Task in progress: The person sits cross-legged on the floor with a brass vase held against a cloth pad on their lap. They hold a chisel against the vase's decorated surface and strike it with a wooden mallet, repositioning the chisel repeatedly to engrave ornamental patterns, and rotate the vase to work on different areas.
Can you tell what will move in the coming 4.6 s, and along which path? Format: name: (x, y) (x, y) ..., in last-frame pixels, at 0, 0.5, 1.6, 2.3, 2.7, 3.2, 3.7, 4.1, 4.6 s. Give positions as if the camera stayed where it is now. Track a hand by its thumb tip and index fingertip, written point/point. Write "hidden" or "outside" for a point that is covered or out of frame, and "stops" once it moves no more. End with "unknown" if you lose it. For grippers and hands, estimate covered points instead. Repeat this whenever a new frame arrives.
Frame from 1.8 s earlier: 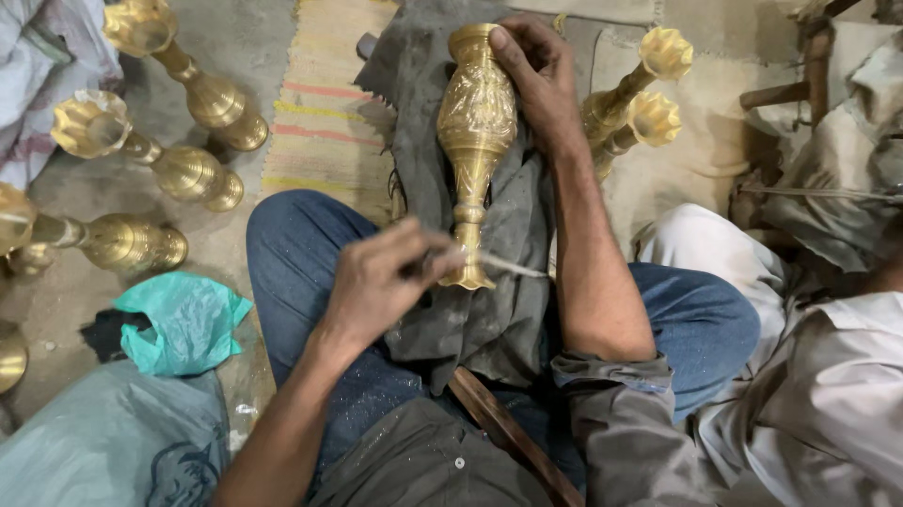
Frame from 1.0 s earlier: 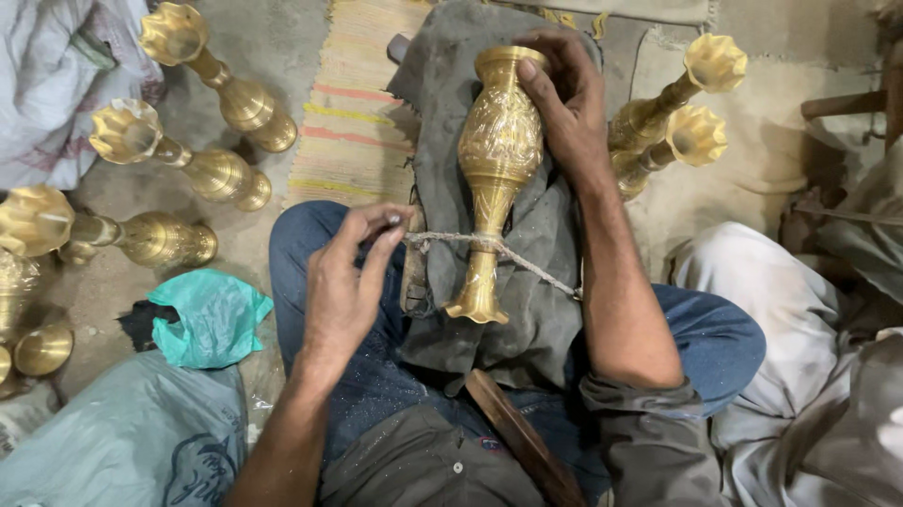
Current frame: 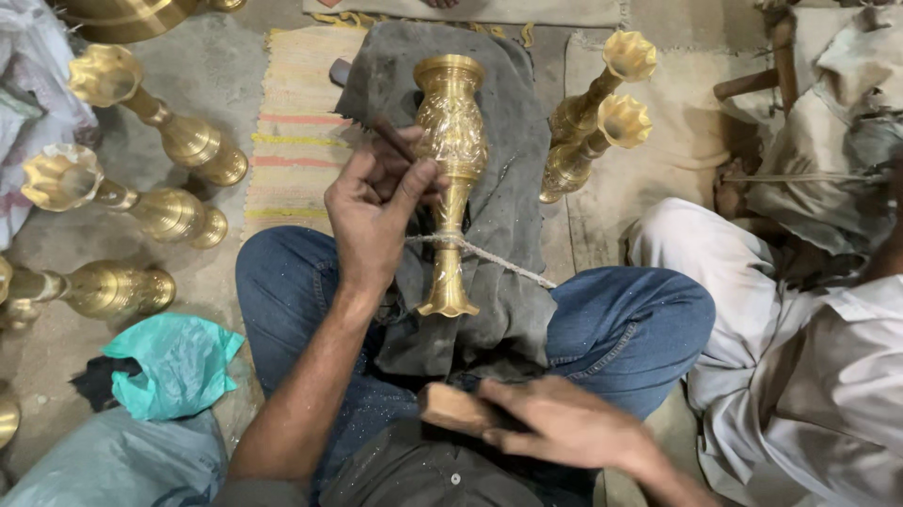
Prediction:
metal chisel: (401, 146) (435, 171) (440, 191) (441, 187) (443, 190) (443, 191) (445, 197) stops
wooden mallet: (501, 421) (549, 173) (590, 133) (588, 152) (592, 159) (583, 151) (598, 176) (601, 179) (596, 164)
left hand: (427, 168)/(417, 134) (450, 185)/(432, 149) (455, 202)/(439, 178) (454, 207)/(438, 174) stops
right hand: (498, 439)/(494, 393) (540, 208)/(554, 137) (574, 148)/(573, 134) (581, 167)/(583, 155) (585, 172)/(581, 155) (573, 179)/(579, 147) (586, 180)/(589, 163) (578, 180)/(584, 158) (596, 178)/(589, 162)

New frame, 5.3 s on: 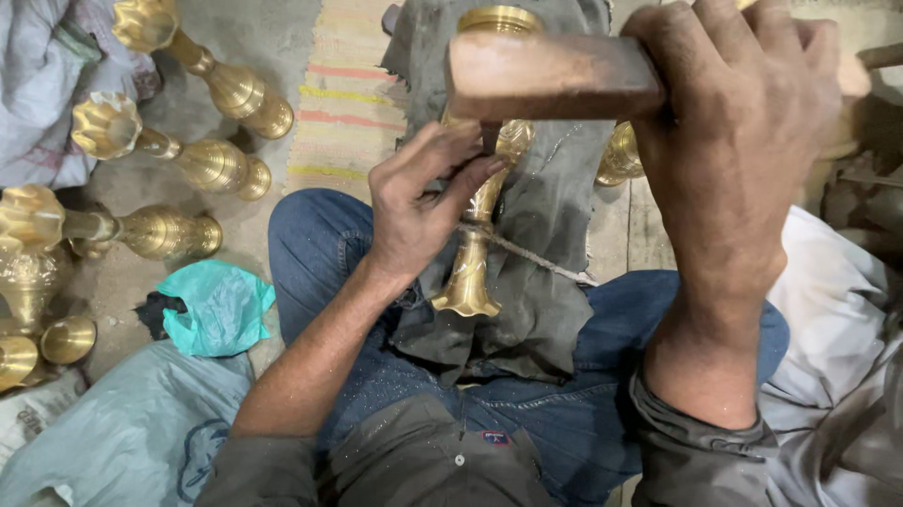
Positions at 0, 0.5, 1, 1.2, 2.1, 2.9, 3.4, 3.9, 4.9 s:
metal chisel: (488, 139) (493, 132) (491, 119) (496, 115) (500, 110) (508, 112) stops
wooden mallet: (656, 77) (667, 76) (666, 61) (685, 54) (653, 54) (695, 26) (674, 72) (681, 38) (688, 72)
left hand: (497, 166)/(484, 132) (501, 146)/(489, 114) (495, 148)/(486, 104) (499, 149)/(490, 98) (503, 149)/(495, 94) (506, 151)/(502, 101) (510, 155)/(508, 101) (511, 155)/(505, 102) (519, 143)/(506, 94)
right hand: (665, 98)/(657, 69) (667, 90)/(675, 66) (663, 81)/(669, 55) (685, 71)/(697, 49) (663, 86)/(674, 61) (641, 80)/(677, 18) (657, 78)/(689, 50) (659, 85)/(697, 49) (682, 80)/(691, 47)

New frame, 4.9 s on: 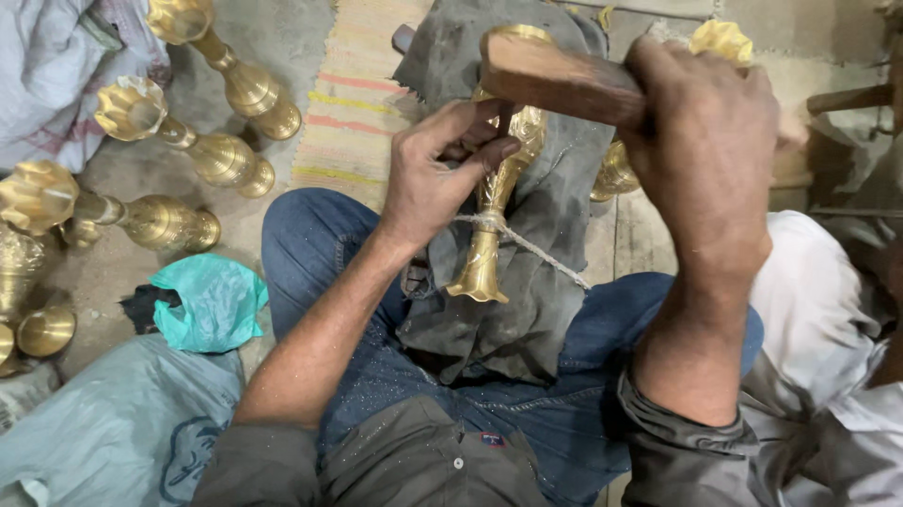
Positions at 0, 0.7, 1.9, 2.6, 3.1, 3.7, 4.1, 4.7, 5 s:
metal chisel: (504, 124) (510, 129) (510, 110) (520, 110) (517, 112) (512, 111) stops
wooden mallet: (639, 99) (655, 80) (663, 67) (650, 56) (638, 63) (643, 51) (662, 41) (656, 55) (711, 35)
left hand: (512, 148)/(503, 108) (511, 157)/(510, 115) (514, 146)/(518, 115) (513, 145)/(521, 99) (510, 145)/(516, 108) (509, 144)/(521, 105) (507, 143)/(521, 105) (506, 143)/(516, 106) (514, 144)/(520, 100)
right hand: (635, 105)/(641, 80) (657, 100)/(656, 67) (646, 89)/(662, 49) (643, 91)/(664, 72) (648, 91)/(660, 78) (652, 71)/(661, 45) (620, 65)/(651, 50) (650, 80)/(664, 54) (647, 59)/(684, 40)

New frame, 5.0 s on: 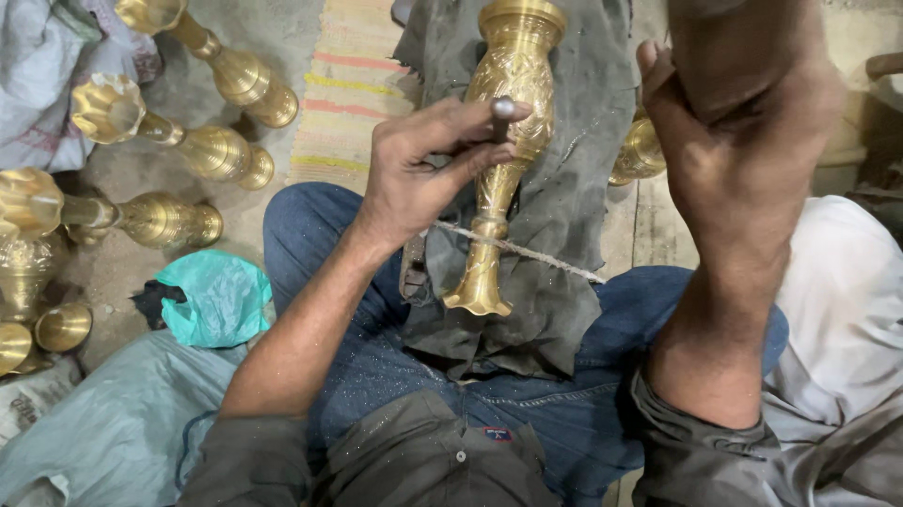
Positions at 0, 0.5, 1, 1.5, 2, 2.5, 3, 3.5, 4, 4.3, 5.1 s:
metal chisel: (501, 123) (509, 136) (495, 129) (495, 134) (464, 142) (532, 148) (544, 145) (543, 143) (541, 143) (539, 147) (534, 152)
wooden mallet: (727, 49) (661, 90) (671, 65) (645, 87) (558, 6) (640, 68) (699, 83) (671, 91) (664, 93) (646, 119) (644, 127)
left hand: (506, 159)/(511, 112) (505, 159)/(514, 116) (497, 161)/(508, 122) (493, 159)/(493, 125) (477, 176)/(474, 129) (524, 186)/(525, 134) (534, 187)/(545, 132) (530, 184)/(536, 135) (530, 182)/(538, 129) (524, 184)/(530, 137) (524, 183)/(532, 136)
right hand: (651, 74)/(694, 54) (664, 100)/(681, 88) (650, 101)/(688, 77) (629, 92)/(659, 75) (509, 27)/(560, 10) (619, 115)/(665, 56) (636, 114)/(685, 74) (625, 126)/(666, 125) (636, 124)/(662, 101) (634, 123)/(662, 101) (632, 145)/(661, 120)

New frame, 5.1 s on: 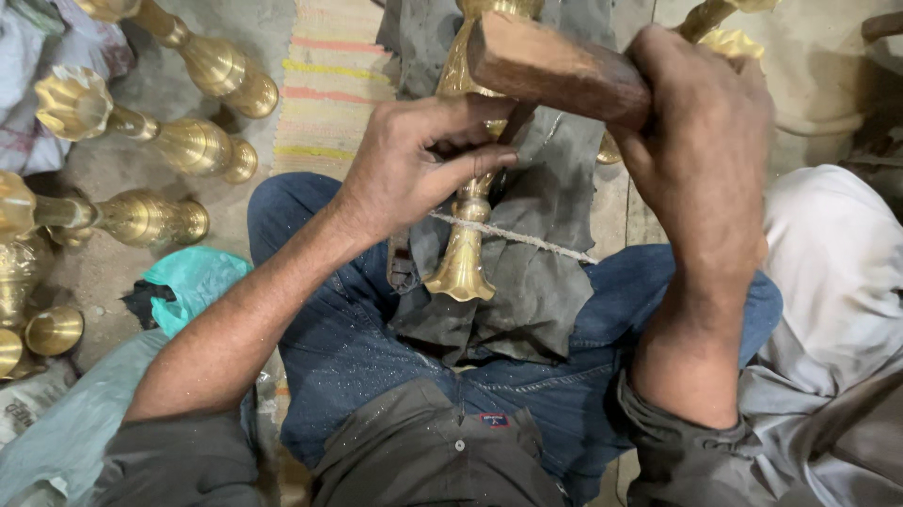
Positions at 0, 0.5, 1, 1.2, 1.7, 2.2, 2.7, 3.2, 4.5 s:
metal chisel: (515, 124) (516, 120) (512, 124) (514, 122) (514, 119) (511, 123) (507, 127) (506, 121) (492, 108)
wooden mallet: (628, 90) (636, 86) (633, 90) (631, 91) (631, 70) (638, 96) (635, 95) (637, 93) (626, 33)
left hand: (505, 157)/(511, 106) (506, 160)/(504, 115) (502, 157)/(509, 104) (504, 158)/(511, 110) (503, 159)/(505, 110) (503, 161)/(488, 134) (499, 159)/(499, 112) (497, 160)/(502, 113) (493, 154)/(488, 93)
right hand: (616, 112)/(644, 82) (630, 97)/(649, 74) (625, 105)/(650, 84) (622, 115)/(646, 81) (645, 102)/(645, 94) (629, 115)/(647, 86) (627, 113)/(647, 85) (637, 107)/(653, 89) (640, 74)/(644, 39)

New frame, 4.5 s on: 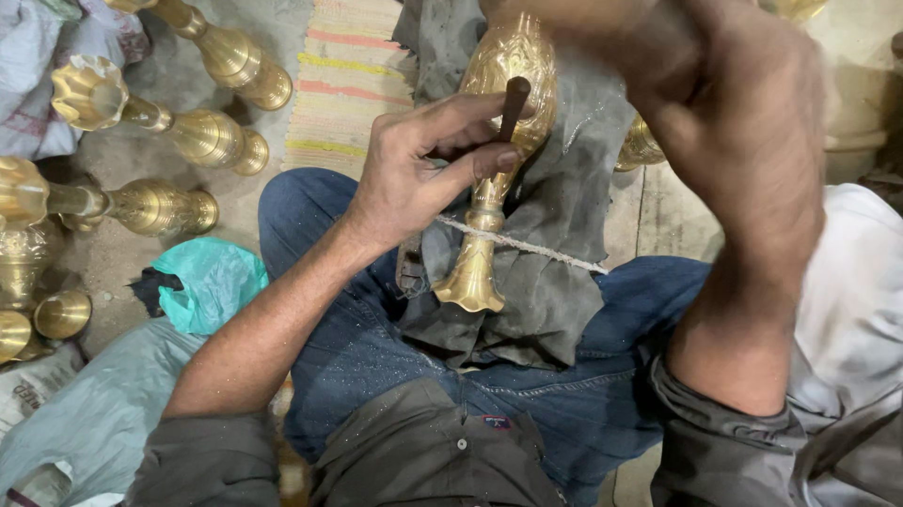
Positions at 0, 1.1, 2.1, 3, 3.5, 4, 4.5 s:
engraved brass vase: (502, 146) (502, 146) (503, 139) (524, 152) stops
metal chisel: (511, 113) (506, 112) (446, 138) (547, 133) stops
wooden mallet: (656, 39) (696, 35) (602, 56) (694, 52) (653, 83) stops
left hand: (509, 160)/(507, 97) (505, 155)/(503, 98) (466, 165)/(454, 123) (544, 175)/(541, 123) (540, 175)/(535, 128) (545, 171)/(541, 120) (539, 178)/(536, 127)
right hand: (669, 83)/(676, 48) (649, 66)/(695, 55) (550, 122)/outside (648, 82)/(677, 27) (661, 96)/(675, 58) (648, 96)/(669, 74) (655, 93)/(674, 54)

